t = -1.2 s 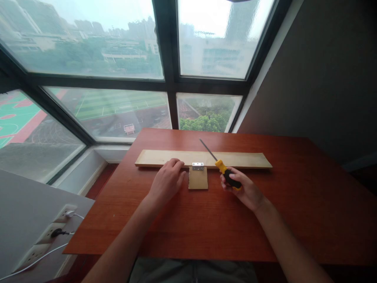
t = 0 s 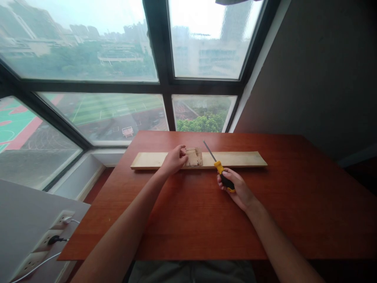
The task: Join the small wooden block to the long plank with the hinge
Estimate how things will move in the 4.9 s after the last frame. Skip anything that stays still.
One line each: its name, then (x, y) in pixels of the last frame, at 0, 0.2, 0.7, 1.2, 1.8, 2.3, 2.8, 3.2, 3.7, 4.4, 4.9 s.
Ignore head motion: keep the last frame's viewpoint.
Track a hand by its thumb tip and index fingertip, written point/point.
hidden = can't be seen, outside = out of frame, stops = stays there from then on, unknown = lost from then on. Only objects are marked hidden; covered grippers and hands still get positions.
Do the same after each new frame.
yellow and black screwdriver: (220, 170) (220, 169) (223, 170) (225, 169) (226, 169) (225, 169) (236, 164) (241, 158) (236, 155) stops
long wooden plank: (204, 160) (204, 160) (204, 160) (204, 160) (198, 159) (202, 159) (218, 150) (224, 145) stops
small wooden block with hinge: (194, 157) (194, 157) (197, 174) (195, 180) (194, 180) (199, 178) (214, 167) (221, 160) stops
left hand: (187, 157)/(187, 147) (188, 157)/(187, 147) (184, 176)/(193, 169) (181, 178)/(190, 171) (180, 169)/(183, 161) (184, 166)/(187, 161) (199, 156)/(200, 156) (206, 149)/(207, 150) stops
right hand: (222, 172)/(221, 173) (222, 172)/(221, 173) (225, 171)/(223, 173) (226, 172)/(224, 173) (224, 170)/(224, 174) (224, 170)/(223, 174) (234, 164)/(233, 168) (239, 160)/(240, 163) (235, 155)/(237, 159) (232, 155)/(235, 157) (230, 156)/(234, 157)

